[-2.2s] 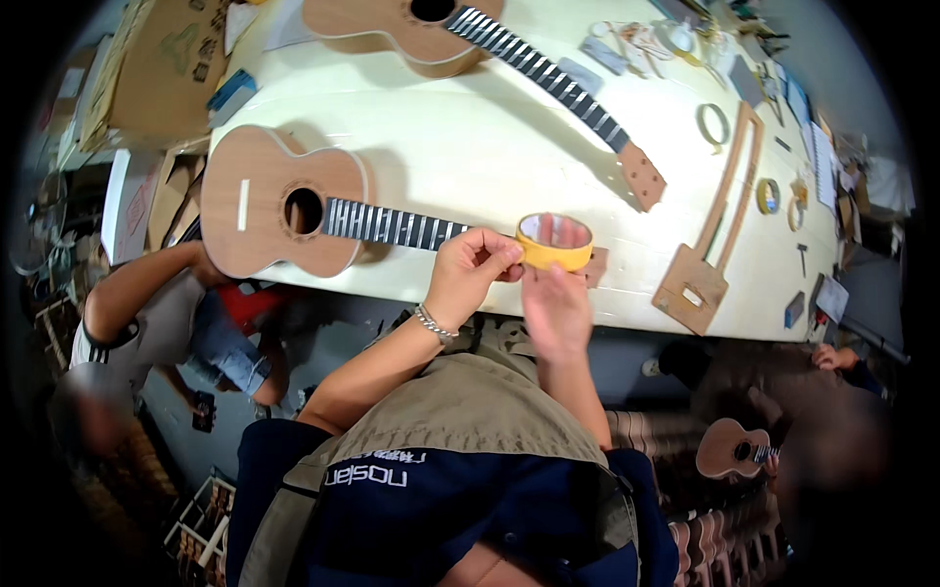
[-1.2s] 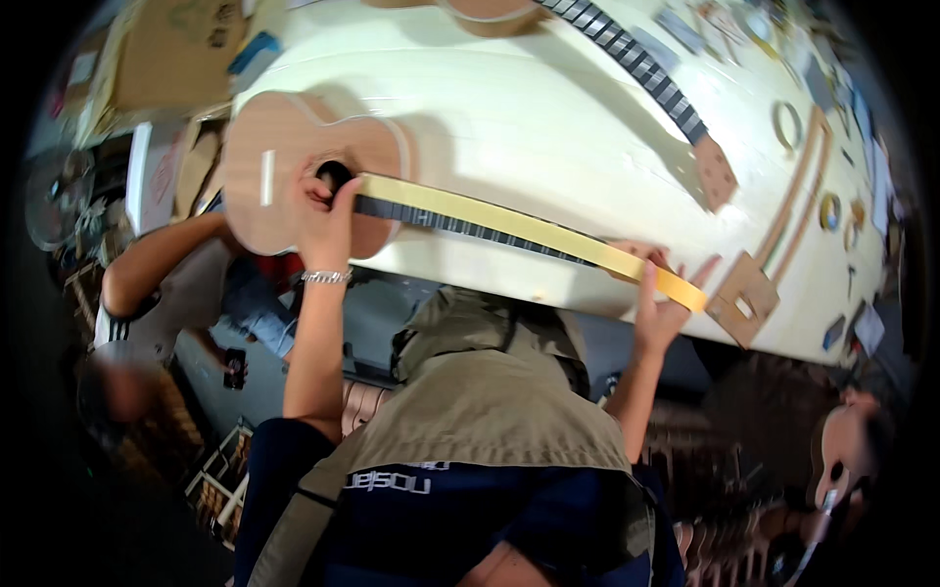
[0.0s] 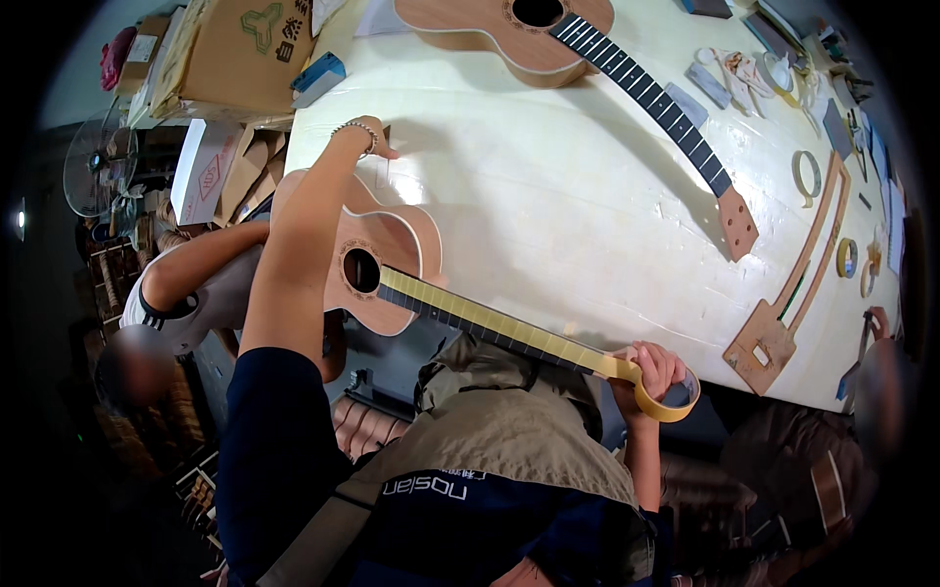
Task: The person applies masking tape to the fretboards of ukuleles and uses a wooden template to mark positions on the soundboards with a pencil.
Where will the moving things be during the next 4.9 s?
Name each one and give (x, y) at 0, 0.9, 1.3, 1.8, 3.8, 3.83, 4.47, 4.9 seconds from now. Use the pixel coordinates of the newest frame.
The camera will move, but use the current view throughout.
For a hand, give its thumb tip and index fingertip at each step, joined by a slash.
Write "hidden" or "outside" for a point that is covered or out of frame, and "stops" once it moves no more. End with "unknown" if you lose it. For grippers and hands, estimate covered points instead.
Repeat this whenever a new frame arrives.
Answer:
yellow masking tape roll: (667, 390) (707, 288) (675, 365) (655, 308) (703, 306) (704, 306) (670, 349) (741, 268)
blade with white handle: hidden (629, 278) (630, 269) hidden (618, 288) (618, 289) (630, 266) (622, 226)
left hand: (391, 158)/(366, 143) (626, 285)/(627, 245) (623, 285)/(628, 248) (593, 293)/(585, 289) (587, 306)/(588, 286) (601, 301)/(602, 277) (623, 281)/(626, 245) (660, 216)/(664, 184)
right hand: (616, 359)/(644, 345) (672, 271)/(682, 249) (627, 336)/(630, 328) (691, 333)/(703, 293) (682, 282)/(717, 264) (680, 281)/(716, 264) (623, 318)/(621, 306) (725, 245)/(757, 237)

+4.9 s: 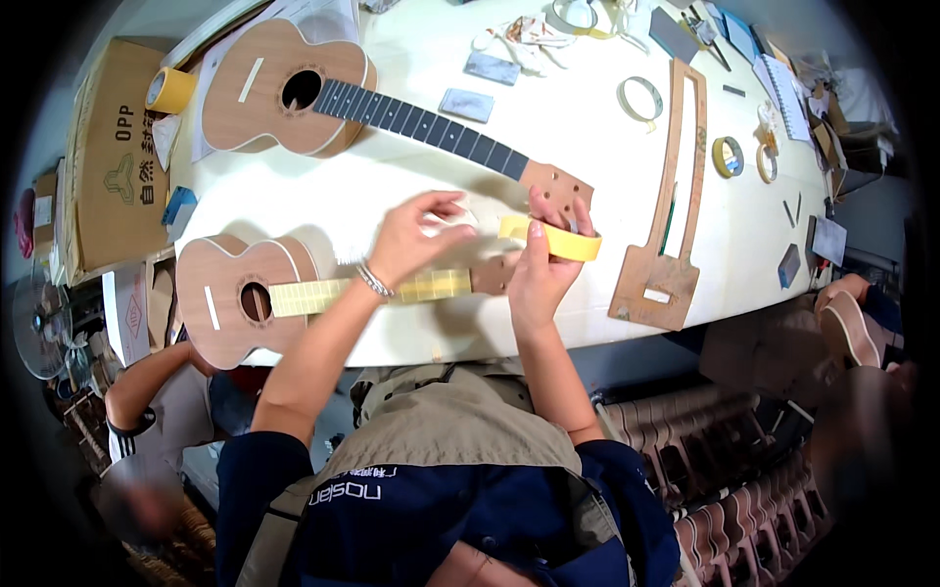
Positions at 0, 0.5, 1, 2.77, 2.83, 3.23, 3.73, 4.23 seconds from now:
yellow masking tape roll: (564, 238) (618, 225) (615, 226) (594, 219) (593, 219) (593, 211) (637, 243) (611, 223)
blade with white handle: (438, 249) (408, 213) (408, 213) (505, 185) (504, 186) (481, 219) (462, 232) (462, 232)
left hand: (463, 227)/(458, 195) (318, 106)/(314, 107) (328, 98)/(307, 80) (510, 193)/(508, 157) (508, 194)/(507, 157) (479, 216)/(493, 180) (360, 144)/(353, 145) (327, 109)/(319, 106)
right hand: (535, 226)/(573, 199) (604, 219)/(635, 196) (584, 213)/(630, 201) (561, 194)/(587, 173) (561, 194)/(581, 173) (547, 204)/(579, 185) (663, 253)/(664, 217) (574, 206)/(632, 189)

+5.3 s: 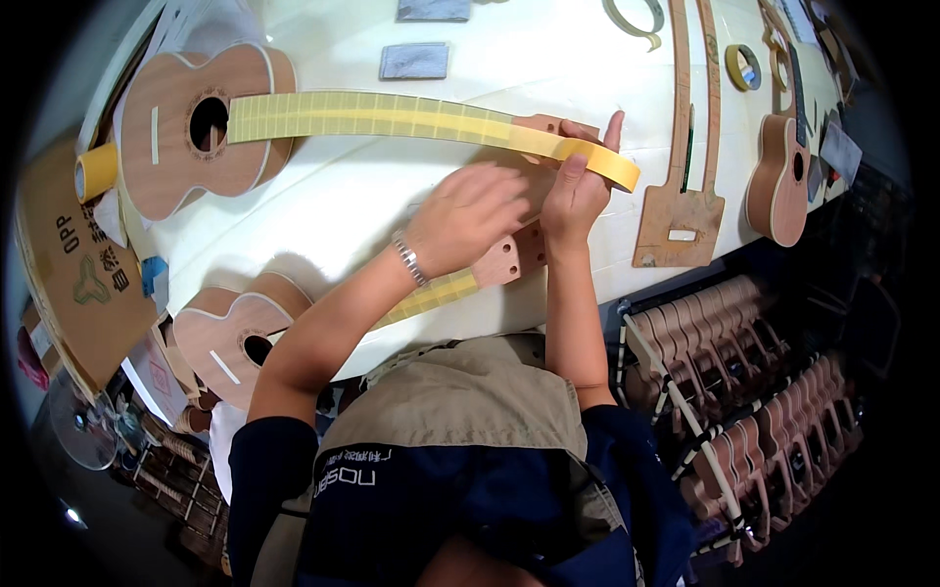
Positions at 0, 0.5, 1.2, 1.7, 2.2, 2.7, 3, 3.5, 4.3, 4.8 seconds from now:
yellow masking tape roll: (602, 163) (603, 170) (545, 0) (544, 24) stops
wooden ukulele: (261, 345) (261, 345) (261, 345) (358, 289) outside (260, 504) (274, 440) (379, 536) outside outside
wooden ukulele: (235, 120) (235, 120) (235, 120) (338, 85) (98, 313) (261, 517) (258, 486) (390, 545) (406, 586) (406, 583)
blade with white handle: hidden (491, 150) (443, 193) stops
left hand: (497, 222)/(504, 194) (495, 155)/(484, 115) (411, 194)/(417, 168) (342, 95)/(348, 81) unknown
right hand: (574, 148)/(618, 118) (562, 152)/(600, 116) (518, 32)/(518, 22) (388, 240)/(378, 256) unknown

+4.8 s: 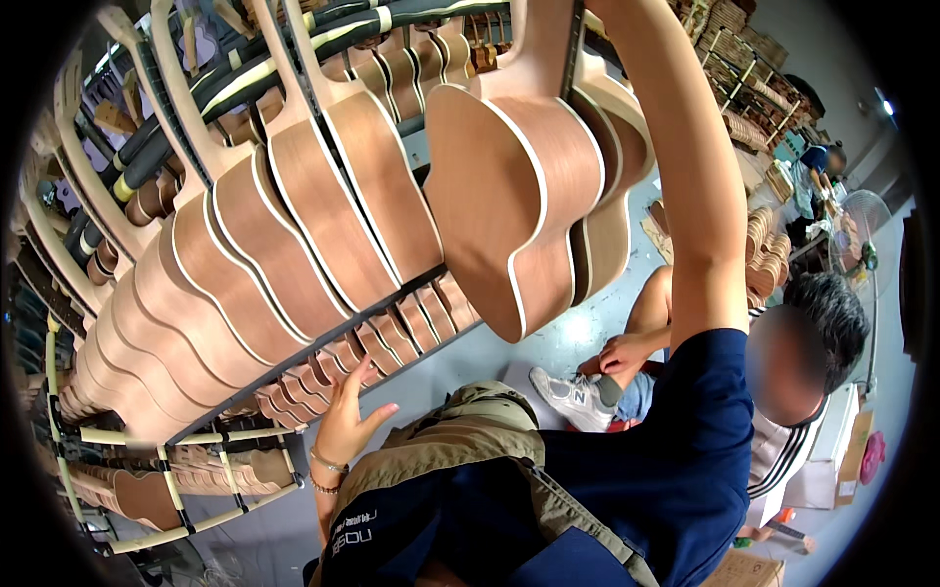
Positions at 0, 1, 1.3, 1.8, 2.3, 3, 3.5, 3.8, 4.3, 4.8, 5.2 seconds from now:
wooden ukulele: (609, 161) (507, 99) (487, 118) (487, 118) (487, 118) hidden hidden hidden hidden hidden hidden
wooden ukulele: (521, 183) (446, 131) (426, 124) (426, 124) (426, 124) hidden hidden hidden hidden hidden hidden
wooden ukulele: (332, 203) (332, 203) (332, 203) (296, 212) outside outside outside outside outside stops
wooden ukulele: (385, 176) (385, 176) (385, 176) (359, 202) (440, 561) outside outside outside outside stops
left hand: (397, 409)/(366, 358) (394, 411)/(368, 373) (392, 418)/(367, 380) (384, 437)/(376, 396) (351, 498)/(347, 450) outside unknown
right hand: outside (446, 200)/(471, 146) (367, 123)/(403, 55) (289, 70)/(332, 7) outside outside unknown

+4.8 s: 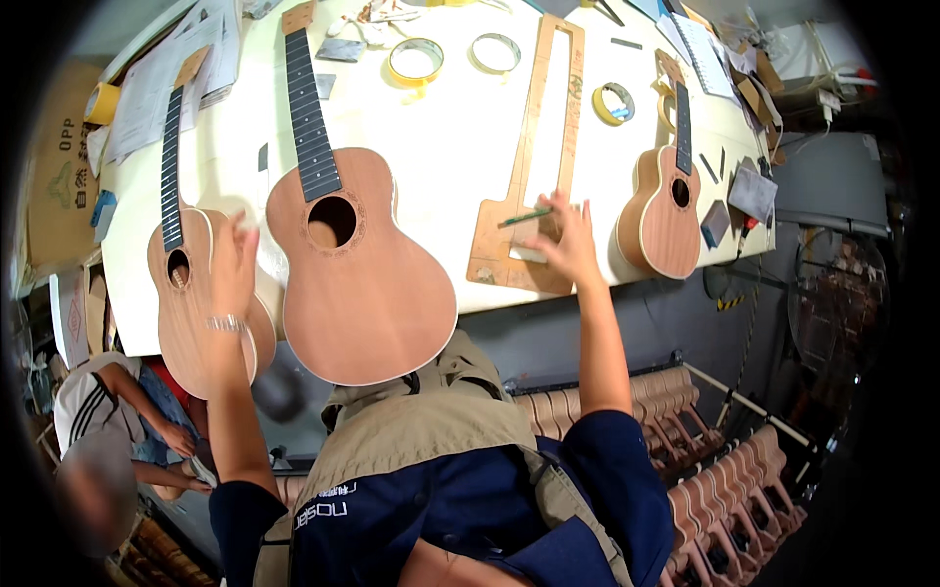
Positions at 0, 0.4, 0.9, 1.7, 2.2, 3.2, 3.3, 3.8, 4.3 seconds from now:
slotted wooden template: (538, 183) (498, 197) (337, 232) (353, 260) (371, 235) (211, 285) (214, 285) (222, 289) (232, 280)
green pencil: (526, 217) (521, 260) (357, 256) (394, 302) (305, 319) (193, 339) (187, 347) (172, 373) (196, 333)
left hand: (255, 235)/(241, 219) (351, 364)/(289, 320) (389, 383)/(324, 326) (385, 383)/(344, 331) (304, 390)/(253, 339) (237, 401)/(196, 350) (238, 401)/(207, 353) stops
right hand: (531, 229)/(546, 196) (493, 265)/(513, 224) (367, 272)/(350, 229) (393, 296)/(392, 295) (424, 234)/(447, 243) (230, 318)/(222, 300) (234, 318)/(216, 304) (218, 346)/(213, 341) (247, 305)/(253, 303)

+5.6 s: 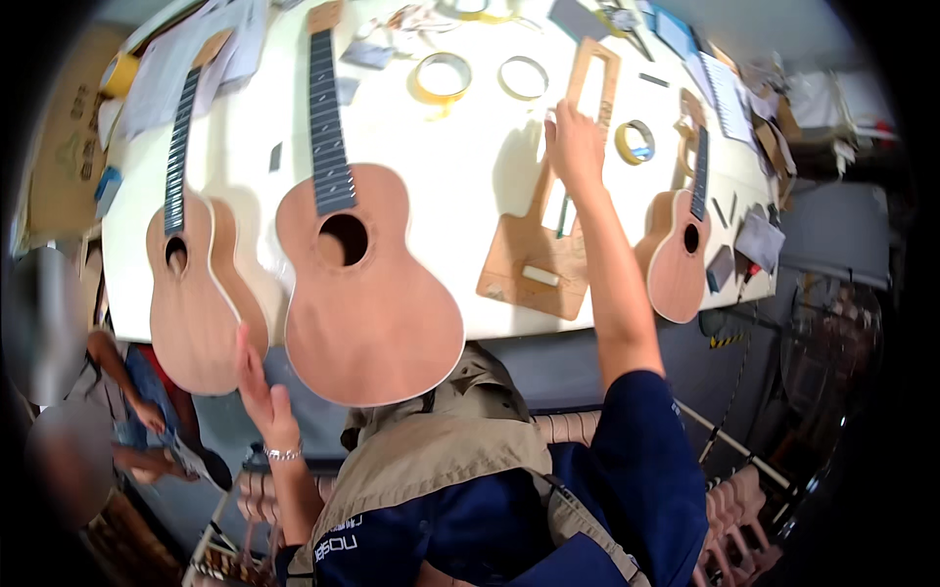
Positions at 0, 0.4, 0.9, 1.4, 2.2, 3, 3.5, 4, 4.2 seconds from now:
blade with white handle: (273, 166) (273, 166) (273, 166) hidden hidden (378, 340) (395, 326) (131, 250) hidden
thin white tape roll: (523, 78) (470, 185) (434, 307) (473, 320) (472, 313) (467, 309) (476, 380) (357, 247) (295, 278)
left hand: (279, 387)/(237, 337) (331, 336)/(328, 330) (404, 333)/(395, 328) (351, 335)/(341, 339) (342, 322)/(305, 298) (368, 325)/(363, 327) (393, 323)/(386, 329) (135, 253)/(132, 254) (150, 229)/(145, 221)
right hand: (556, 143)/(555, 135) (477, 196)/(494, 147) (431, 345)/(428, 294) (438, 304)/(422, 281) (441, 300)/(415, 284) (432, 301)/(411, 291) (405, 373)/(386, 368) (412, 243)/(392, 208) (321, 279)/(308, 230)

